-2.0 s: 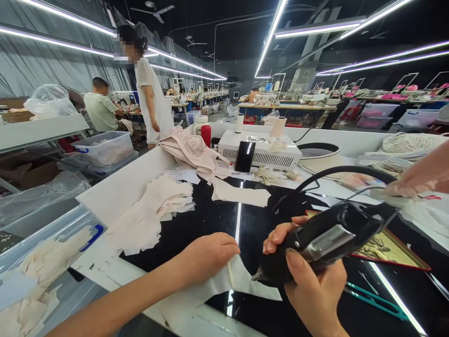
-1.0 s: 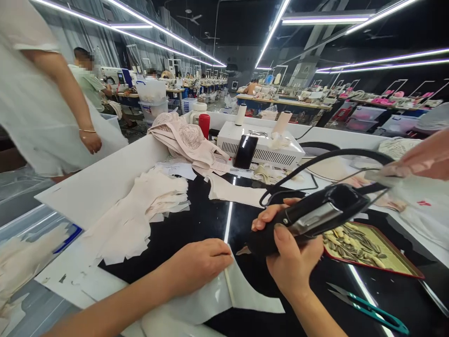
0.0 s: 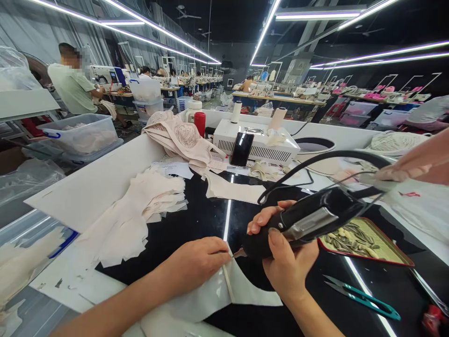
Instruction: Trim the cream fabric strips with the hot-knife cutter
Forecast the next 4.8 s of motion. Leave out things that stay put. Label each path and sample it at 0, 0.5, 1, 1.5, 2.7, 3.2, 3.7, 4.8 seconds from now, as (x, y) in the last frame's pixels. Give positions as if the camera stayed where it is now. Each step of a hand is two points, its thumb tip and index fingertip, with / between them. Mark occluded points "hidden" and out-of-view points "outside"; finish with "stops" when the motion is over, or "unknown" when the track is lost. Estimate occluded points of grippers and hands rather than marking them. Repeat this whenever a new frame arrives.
black hot-knife cutter: (303, 221) (323, 225) (306, 227) (318, 237) (352, 261) (338, 255) (322, 242) outside
cream fabric piece with seam: (220, 286) (222, 289) (220, 290) (218, 290) (215, 268) (213, 266) (212, 266) (226, 242)
left hand: (224, 260)/(233, 263) (232, 268)/(236, 268) (224, 270)/(236, 274) (225, 274)/(235, 274) (238, 294)/(248, 297) (235, 294)/(247, 298) (230, 291)/(245, 293) (236, 200)/(238, 202)
right hand: (268, 223)/(280, 208) (286, 230)/(297, 213) (274, 232)/(287, 215) (283, 243)/(298, 225) (315, 270)/(332, 246) (302, 263)/(319, 239) (289, 250)/(304, 231) unknown

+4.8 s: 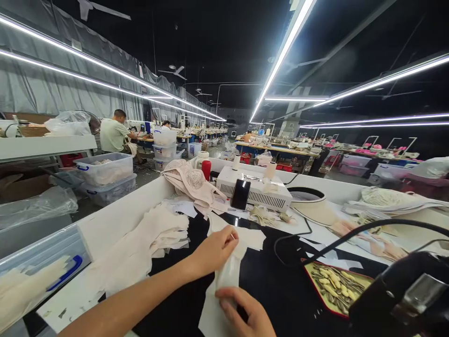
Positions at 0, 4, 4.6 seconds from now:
cream fabric piece with seam: (224, 286) outside outside
left hand: (235, 241)/(237, 243) (222, 327)/(211, 321) (218, 301)/(210, 317)

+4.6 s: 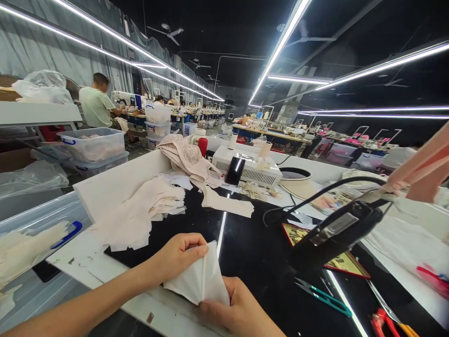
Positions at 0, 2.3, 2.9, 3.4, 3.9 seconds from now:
cream fabric piece with seam: (200, 279) (201, 261) (201, 252) hidden hidden
right hand: (197, 309)/(203, 311) (231, 254)/(232, 255) (232, 255)/(231, 256) (283, 282)/(274, 272) (326, 248)/(354, 222)

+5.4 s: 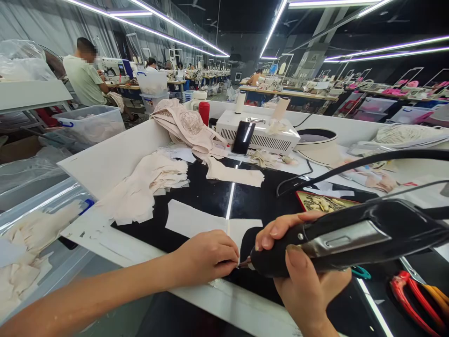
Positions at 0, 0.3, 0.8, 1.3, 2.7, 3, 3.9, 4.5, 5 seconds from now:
black hot-knife cutter: (344, 239) (342, 240) (343, 242) (338, 240) (335, 235) (333, 232) (330, 231) (388, 215) (377, 210)
cream fabric piece with seam: (209, 226) (208, 224) (208, 223) (207, 223) (206, 224) (206, 224) (206, 224) (208, 241) (199, 238)
left hand: (235, 264)/(239, 271) (237, 259)/(241, 264) (237, 254)/(239, 254) (234, 257)/(240, 263) (233, 261)/(235, 266) unknown
right hand: (287, 241)/(300, 219) (283, 239)/(297, 220) (283, 238)/(299, 217) (283, 238)/(299, 219) (285, 231)/(303, 215) (282, 230)/(299, 215) (276, 229)/(293, 215) (320, 208)/(350, 199) (319, 205)/(345, 204)

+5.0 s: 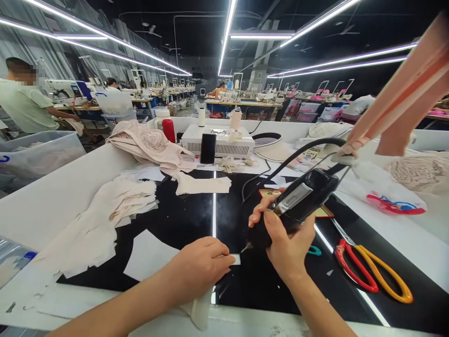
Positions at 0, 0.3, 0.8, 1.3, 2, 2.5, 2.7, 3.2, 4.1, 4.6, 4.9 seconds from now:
left hand: (227, 266)/(234, 265) (230, 262)/(233, 256) (231, 258)/(231, 261) (232, 260)/(231, 265) (233, 261)/(233, 266) (230, 261)/(233, 268) (230, 261)/(233, 267) (230, 262)/(233, 268) (224, 263)/(234, 269) stops

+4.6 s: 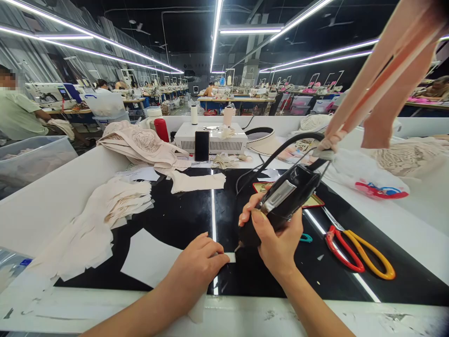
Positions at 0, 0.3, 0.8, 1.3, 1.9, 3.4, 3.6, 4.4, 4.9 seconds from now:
black hot-knife cutter: (281, 200) (280, 200) (281, 202) (282, 204) (290, 211) (285, 216) (286, 217) (280, 214) (267, 214)
left hand: (217, 257)/(228, 262) (217, 257)/(228, 263) (218, 259)/(228, 263) (218, 260)/(227, 265) (219, 263)/(227, 268) (206, 275)/(219, 280) (207, 278)/(219, 283) (200, 284)/(222, 282) (205, 280)/(223, 281)
right hand: (248, 206)/(267, 197) (249, 207)/(267, 198) (248, 210)/(266, 202) (250, 212)/(267, 203) (256, 217)/(271, 202) (250, 222)/(266, 203) (252, 224)/(268, 203) (246, 220)/(263, 202) (236, 222)/(252, 203)

